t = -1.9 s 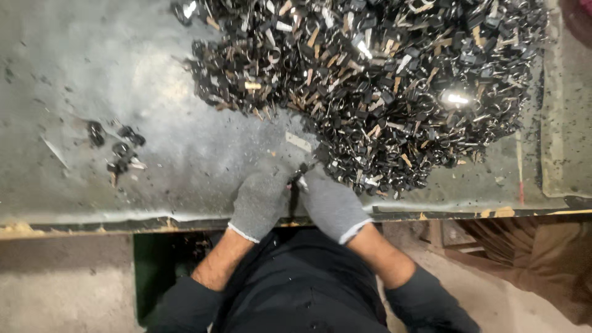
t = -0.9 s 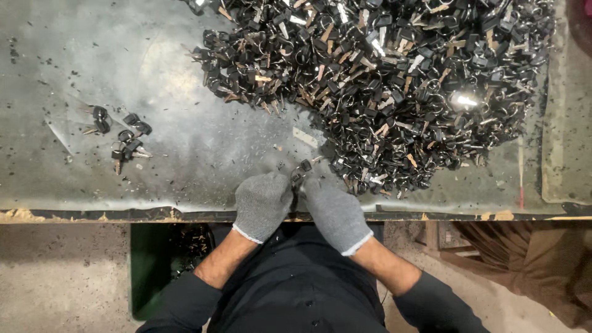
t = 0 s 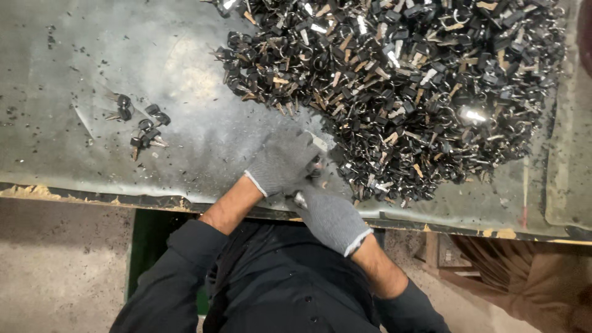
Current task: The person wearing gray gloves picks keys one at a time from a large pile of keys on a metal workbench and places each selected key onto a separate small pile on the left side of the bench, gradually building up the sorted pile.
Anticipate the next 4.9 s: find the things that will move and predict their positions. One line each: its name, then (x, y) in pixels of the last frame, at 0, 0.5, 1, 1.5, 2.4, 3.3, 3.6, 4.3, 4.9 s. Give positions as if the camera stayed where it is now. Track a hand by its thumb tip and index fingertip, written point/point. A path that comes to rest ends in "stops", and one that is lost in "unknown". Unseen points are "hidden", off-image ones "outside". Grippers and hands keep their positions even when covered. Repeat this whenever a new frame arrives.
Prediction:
black-headed keys on a ring: (314, 167) (304, 170) (303, 163) (303, 161) (305, 165) (302, 157) (304, 161) (305, 163) (307, 168)
small metal trimming blade: (300, 199) (313, 187) (308, 183) (307, 182) (307, 180) (304, 171) (310, 177) (309, 178) (311, 186)
left hand: (312, 174)/(314, 157) (297, 184)/(296, 171) (295, 185)/(290, 177) (296, 182)/(296, 171) (293, 183)/(295, 175) (296, 174)/(298, 165) (295, 179)/(296, 172) (291, 182)/(300, 158) (295, 185)/(291, 179)
right hand: (303, 207)/(311, 196) (308, 196)/(318, 186) (306, 195)/(313, 177) (321, 193)/(320, 182) (315, 187)/(321, 180) (314, 182)/(316, 174) (312, 186)/(320, 184) (318, 189)/(320, 163) (313, 193)/(319, 176)

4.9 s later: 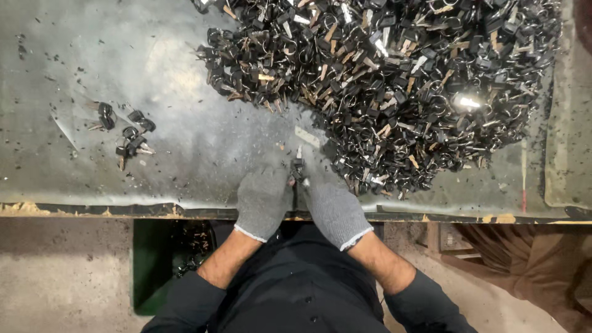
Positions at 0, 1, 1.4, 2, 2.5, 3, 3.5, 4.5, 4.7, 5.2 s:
black-headed keys on a ring: (298, 166) (152, 148) stops
black-headed keys on a ring: hidden hidden (298, 154) (298, 165) (301, 164) (299, 164) (294, 164) (296, 170) stops
left hand: (289, 183)/(284, 177) (293, 127)/(298, 107) (292, 165)/(294, 148) (288, 179)/(289, 167) (290, 182)/(291, 163) (290, 180)/(296, 168) (291, 181)/(292, 174) (290, 187)/(291, 180) (289, 188)/(288, 184) (282, 175)/(293, 158)
right hand: (307, 190)/(313, 172) (302, 188)/(309, 156) (308, 195)/(313, 170) (302, 190)/(307, 175) (311, 187)/(320, 181) (312, 179)/(315, 165) (310, 182)/(315, 174) (314, 192)/(319, 188) (302, 191)/(308, 184) (309, 202)/(320, 174)

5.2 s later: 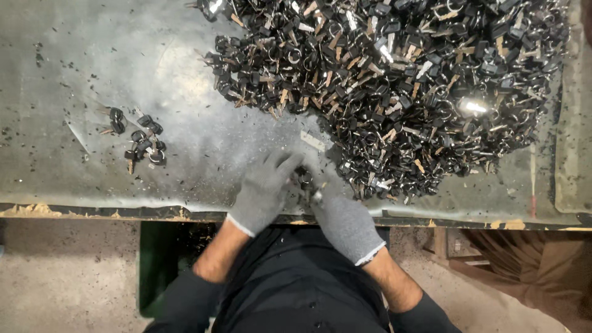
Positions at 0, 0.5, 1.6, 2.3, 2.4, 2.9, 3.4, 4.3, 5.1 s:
small metal trimming blade: (317, 195) (316, 188) (312, 177) (311, 182) (309, 179) (310, 178) (322, 166) (306, 184) (308, 189)
left hand: (287, 179)/(297, 163) (301, 184)/(298, 166) (300, 180)/(297, 171) (295, 185)/(298, 169) (295, 184)/(296, 175) (297, 183)/(298, 172) (299, 182)/(295, 176) (292, 184)/(304, 169) (294, 193)/(290, 196)
right hand: (314, 207)/(325, 178) (316, 200)/(329, 178) (315, 192)/(318, 186) (313, 185)/(322, 169) (312, 187)/(321, 178) (308, 188)/(319, 181) (320, 189)/(322, 175) (311, 195)/(319, 187) (305, 197)/(307, 187)

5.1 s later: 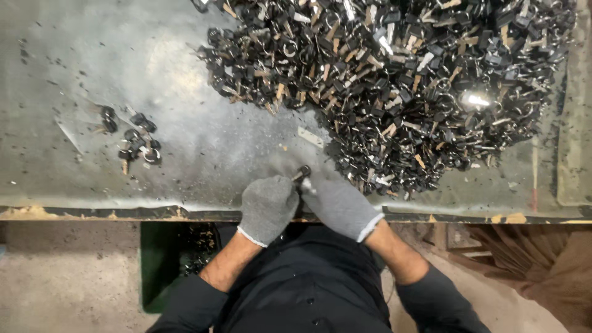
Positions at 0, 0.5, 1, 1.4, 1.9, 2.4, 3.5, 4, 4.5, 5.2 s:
black-headed keys on a ring: (302, 174) (205, 146) (138, 117) stops
black-headed keys on a ring: hidden hidden (300, 145) (311, 155) (303, 166) (306, 168) (304, 166) (305, 167) (301, 174) (300, 164)
small metal trimming blade: (306, 185) (311, 181) (311, 187) (308, 190) (307, 180) (312, 173) (313, 181) (308, 180) (307, 200) (305, 173)
left hand: (292, 189)/(288, 192) (263, 151)/(257, 160) (299, 157)/(296, 148) (304, 156)/(302, 134) (288, 179)/(290, 160) (290, 180)/(294, 163) (292, 183)/(289, 173) (289, 183)/(288, 183) (300, 171)/(308, 161) (292, 174)/(293, 166)
right hand: (303, 194)/(305, 183) (310, 190)/(319, 170) (309, 196)/(316, 158) (309, 203)/(311, 180) (307, 192)/(314, 184) (313, 183)/(322, 177) (312, 190)/(323, 158) (308, 183)/(315, 160) (308, 209)/(314, 196) (312, 180)/(318, 170)

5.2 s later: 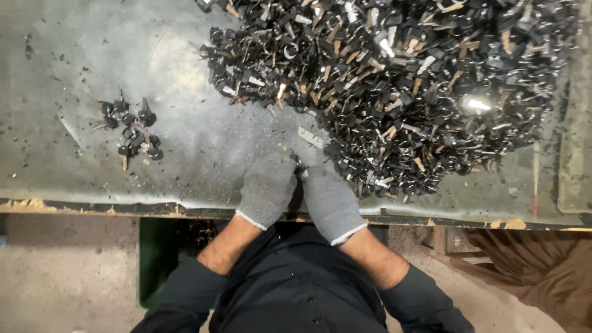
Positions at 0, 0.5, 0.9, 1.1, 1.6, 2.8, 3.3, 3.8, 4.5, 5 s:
black-headed keys on a ring: (300, 166) (303, 160) (305, 162) (309, 159) (304, 159) (306, 169) (305, 173) (207, 149) (156, 125) (156, 125)
black-headed keys on a ring: hidden hidden hidden hidden hidden hidden hidden hidden (298, 139) (314, 166)
small metal trimming blade: (304, 174) (316, 169) (313, 173) (312, 175) (308, 180) (303, 181) (309, 180) (311, 185) (306, 189) (320, 175)
left hand: (291, 175)/(292, 167) (296, 174)/(297, 157) (292, 176)/(298, 159) (290, 174)/(301, 162) (293, 172)/(298, 155) (286, 178)/(298, 165) (293, 186)/(299, 175) (278, 159)/(270, 154) (297, 149)/(291, 133) (310, 179)/(314, 163)
right hand: (311, 182)/(318, 172) (316, 179)/(324, 155) (315, 180)/(321, 173) (316, 184)/(318, 175) (321, 184)/(323, 160) (316, 190)/(319, 177) (317, 186)/(321, 182) (304, 191)/(316, 169) (303, 194)/(313, 160) (320, 199)/(329, 188)

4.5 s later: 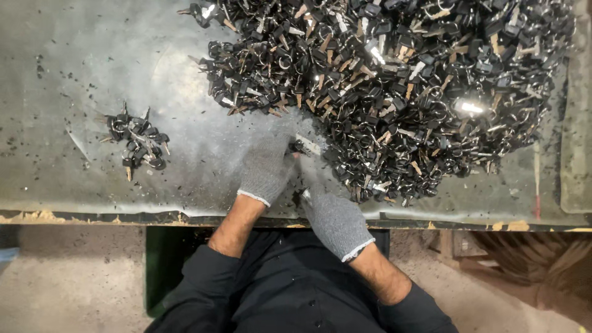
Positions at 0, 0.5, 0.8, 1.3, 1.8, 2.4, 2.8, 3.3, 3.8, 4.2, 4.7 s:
black-headed keys on a ring: (297, 146) (314, 172) (304, 169) (305, 164) (310, 170) (311, 167) (310, 169) (306, 175) (303, 170) (298, 168) (305, 166)
small metal trimming blade: (306, 195) (320, 181) (312, 186) (308, 176) (310, 179) (306, 184) (312, 181) (308, 189) (324, 178) (304, 175) (308, 176)
left hand: (296, 156)/(290, 140) (309, 185)/(313, 169) (297, 186)/(297, 173) (295, 182)/(299, 173) (296, 185)/(300, 170) (296, 184)/(303, 169) (295, 186)/(297, 173) (298, 194)/(290, 194) (304, 177)/(302, 165) (293, 178)/(292, 169) (296, 179)/(300, 164)
right hand: (303, 200)/(312, 166) (321, 204)/(330, 193) (308, 197)/(319, 181) (319, 190)/(320, 182) (313, 189)/(319, 174) (316, 196)/(318, 182) (319, 190)/(321, 185) (308, 197)/(316, 186) (316, 196)/(326, 193) (306, 186)/(316, 180) (311, 183)/(316, 176)

